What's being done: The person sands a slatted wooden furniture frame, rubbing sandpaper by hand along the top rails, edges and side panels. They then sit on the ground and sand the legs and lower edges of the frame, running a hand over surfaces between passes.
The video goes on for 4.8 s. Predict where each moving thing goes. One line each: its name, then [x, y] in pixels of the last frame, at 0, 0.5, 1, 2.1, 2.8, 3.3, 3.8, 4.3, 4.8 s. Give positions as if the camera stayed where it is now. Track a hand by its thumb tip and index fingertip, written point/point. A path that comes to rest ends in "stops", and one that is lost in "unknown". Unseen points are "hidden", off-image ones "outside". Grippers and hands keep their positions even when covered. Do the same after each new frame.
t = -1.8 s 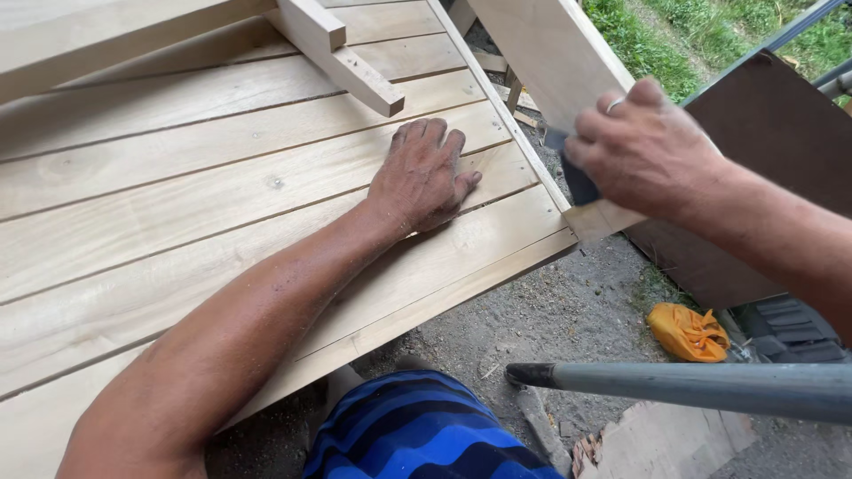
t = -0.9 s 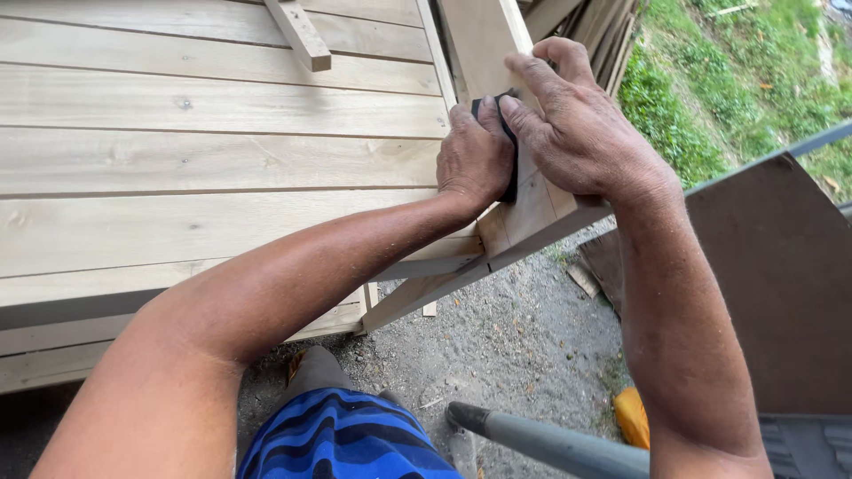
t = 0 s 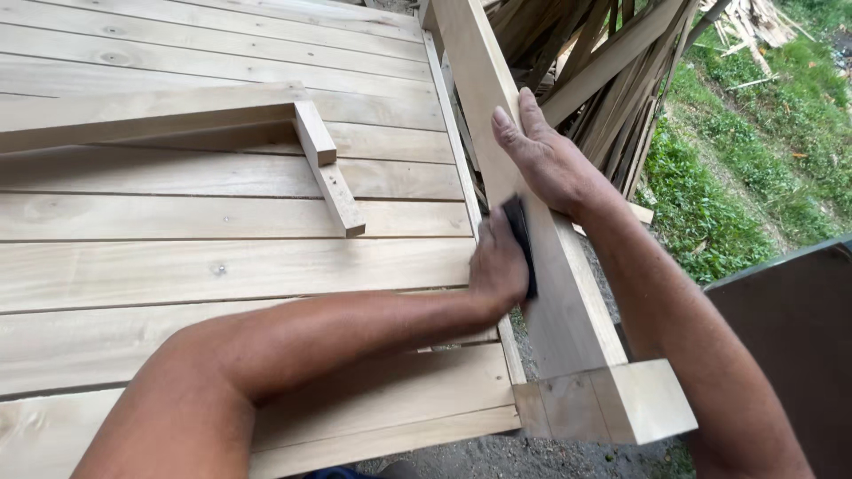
dark gray sandpaper sheet: [520, 245] [506, 219] [503, 199] [502, 113] [515, 118] [498, 115] [494, 143] [530, 265] [534, 267]
left hand: [496, 191]/[495, 200] [484, 179]/[480, 187] [486, 168]/[488, 170] [488, 115]/[471, 139] [500, 109]/[467, 115] [480, 106]/[459, 120] [475, 121]/[502, 143] [512, 230]/[499, 220] [513, 228]/[493, 223]
right hand: [497, 118]/[533, 94] [495, 95]/[509, 70] [506, 100]/[515, 78] [577, 76]/[538, 76] [576, 71]/[566, 63] [570, 77]/[551, 76] [563, 78]/[550, 76] [558, 79]/[532, 85] [555, 81]/[535, 84]

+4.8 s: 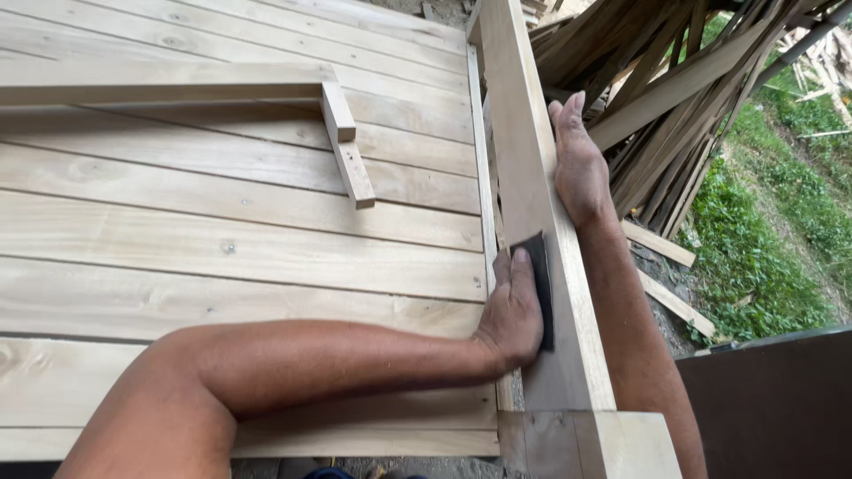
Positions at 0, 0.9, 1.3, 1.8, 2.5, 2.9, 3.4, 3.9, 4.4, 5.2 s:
dark gray sandpaper sheet: [539, 287] [552, 252] [537, 236] [536, 218] [520, 124] [541, 256] [532, 204] [496, 94] [497, 112] [505, 83]
left hand: [521, 246]/[505, 239] [559, 261]/[545, 289] [544, 245]/[538, 276] [548, 215]/[536, 255] [531, 115]/[532, 147] [551, 265]/[543, 302] [539, 210]/[526, 251] [507, 83]/[502, 113] [509, 96]/[503, 122] [511, 65]/[512, 89]
right hand: [580, 104]/[563, 106] [567, 229]/[576, 229] [555, 201]/[559, 228] [539, 181]/[536, 186] [535, 98]/[532, 121] [549, 217]/[555, 176] [548, 173]/[545, 148] [508, 58]/[505, 71] [500, 67]/[500, 80] [508, 41]/[500, 60]

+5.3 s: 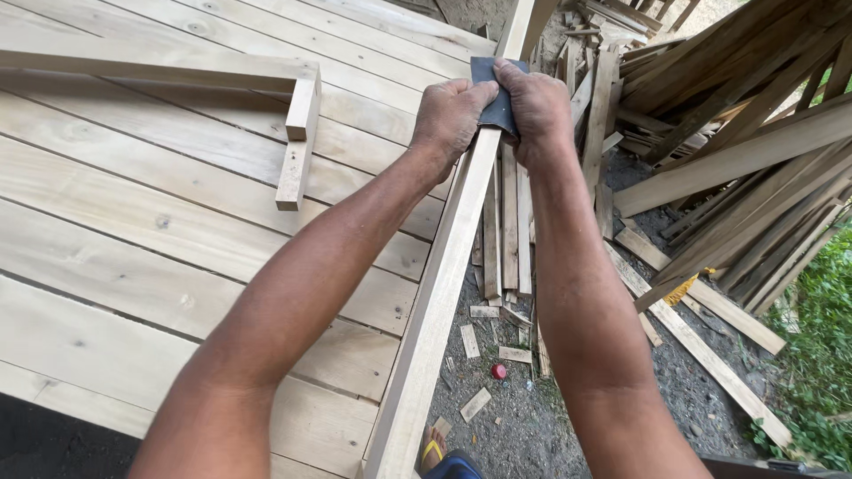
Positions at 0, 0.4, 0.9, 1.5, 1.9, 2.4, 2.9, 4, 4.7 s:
dark gray sandpaper sheet: [497, 98] [492, 135] [478, 179] [468, 216] [494, 106] [488, 130] [485, 84] [482, 82] [487, 19]
left hand: [496, 81]/[500, 105] [485, 119]/[480, 150] [466, 178]/[462, 203] [457, 206]/[448, 237] [493, 96]/[484, 121] [484, 125]/[444, 112] [480, 85]/[448, 50] [471, 97]/[446, 118] [485, 32]/[471, 39]
right hand: [501, 59]/[498, 83] [496, 96]/[489, 118] [488, 142]/[478, 156] [478, 176]/[471, 200] [497, 70]/[493, 98] [476, 90]/[475, 115] [473, 59]/[474, 21] [463, 79]/[451, 75] outside/[454, 27]

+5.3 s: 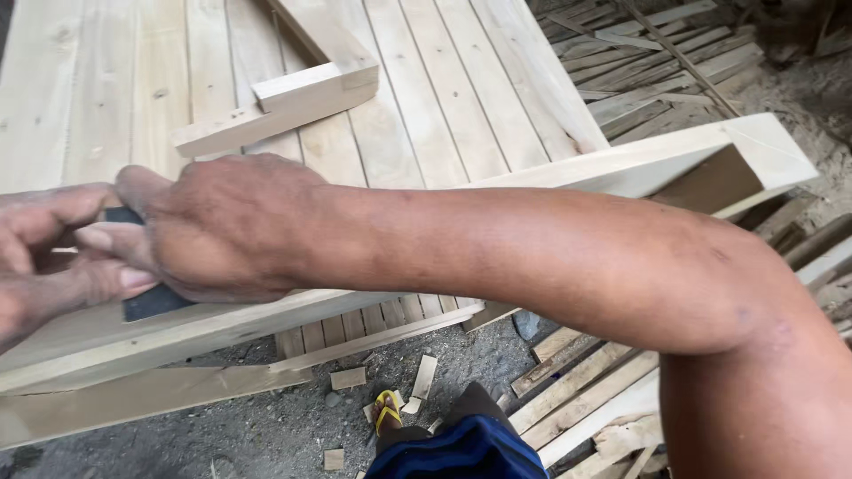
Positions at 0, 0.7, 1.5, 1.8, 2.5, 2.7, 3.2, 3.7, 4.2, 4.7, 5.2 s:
dark gray sandpaper sheet: [149, 273] [611, 149] [317, 223] [609, 141] [116, 262] [182, 246] [665, 128] [332, 200] [213, 233] [654, 120] [329, 198]
left hand: [163, 269]/[186, 217] [562, 144]/[560, 145] [307, 223]/[296, 217] [583, 123]/[589, 125] [123, 255]/[99, 246] [179, 238]/[147, 231] [647, 113]/[630, 118] [309, 199]/[288, 183] [202, 229]/[174, 222] [630, 109]/[609, 112] [305, 195]/[280, 176]
right hand: [94, 229]/[145, 215] [567, 109]/[531, 76] [263, 195]/[278, 152] [586, 117]/[556, 97] [37, 238]/[108, 196] [110, 225]/[192, 215] [663, 99]/[655, 107] [309, 165]/[332, 146] [161, 216]/[207, 193] [645, 90]/[630, 95] [320, 160]/[348, 144]

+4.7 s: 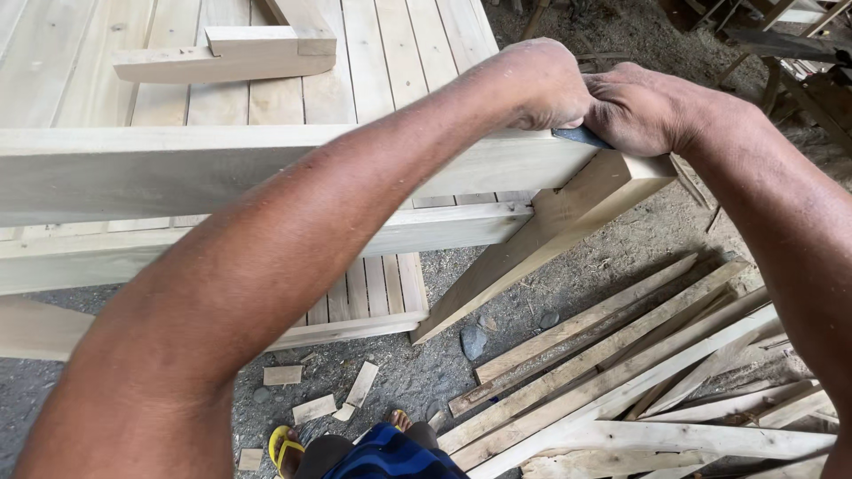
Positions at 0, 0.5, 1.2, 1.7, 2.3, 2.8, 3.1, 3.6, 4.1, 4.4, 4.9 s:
dark gray sandpaper sheet: [578, 133] [256, 144] [461, 132] [538, 243] [471, 244] [465, 257] [461, 259] [475, 255] [487, 254] [486, 252] [500, 248]
left hand: [559, 122]/[543, 123] [229, 133]/[211, 115] [446, 121]/[415, 120] [486, 266]/[479, 250] [406, 244]/[461, 197] [417, 242]/[474, 200] [408, 252]/[470, 205] [413, 257]/[475, 203] [417, 246]/[478, 198] [410, 252]/[474, 203] [408, 261]/[475, 203]
right hand: [567, 99]/[560, 107] [244, 95]/[285, 97] [444, 100]/[443, 97] [571, 216]/[574, 224] [498, 230]/[495, 243] [506, 237]/[488, 245] [504, 241]/[483, 252] [507, 239]/[485, 244] [512, 243]/[498, 248] [506, 243]/[493, 257] [501, 244]/[533, 253]

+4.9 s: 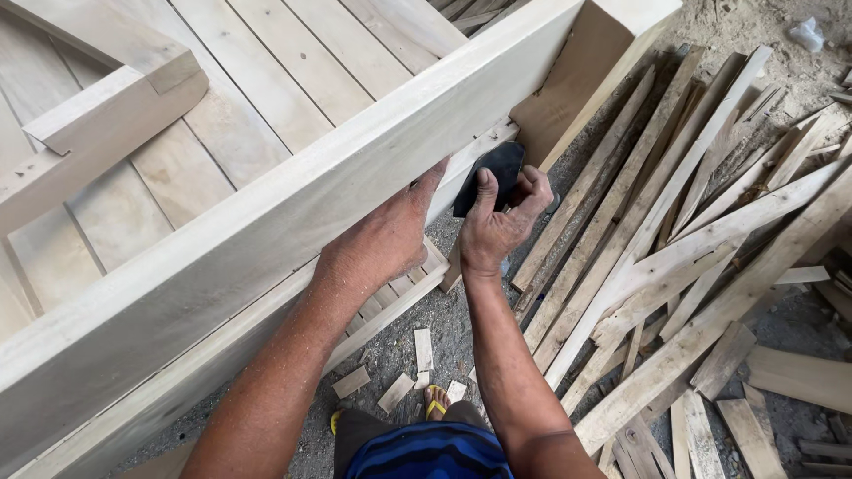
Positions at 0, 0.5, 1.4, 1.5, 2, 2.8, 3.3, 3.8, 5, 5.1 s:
dark gray sandpaper sheet: [487, 177] [483, 176] [476, 186] [483, 171] [464, 194] [493, 163] [469, 187] [481, 175] [486, 163] [481, 168]
left hand: [407, 243]/[439, 148] [404, 242]/[441, 150] [414, 231]/[443, 138] [422, 234]/[440, 147] [441, 210]/[443, 143] [418, 230]/[435, 153] [425, 213]/[442, 138] [422, 227]/[439, 149] [427, 219]/[442, 146] [429, 218]/[442, 146]
right hand: [487, 173]/[523, 164] [475, 180]/[494, 170] [467, 189]/[489, 157] [468, 188]/[493, 156] [456, 193]/[483, 159] [468, 188]/[495, 158] [461, 189]/[484, 158] [463, 191]/[484, 167] [469, 186]/[499, 154] [472, 186]/[498, 152]

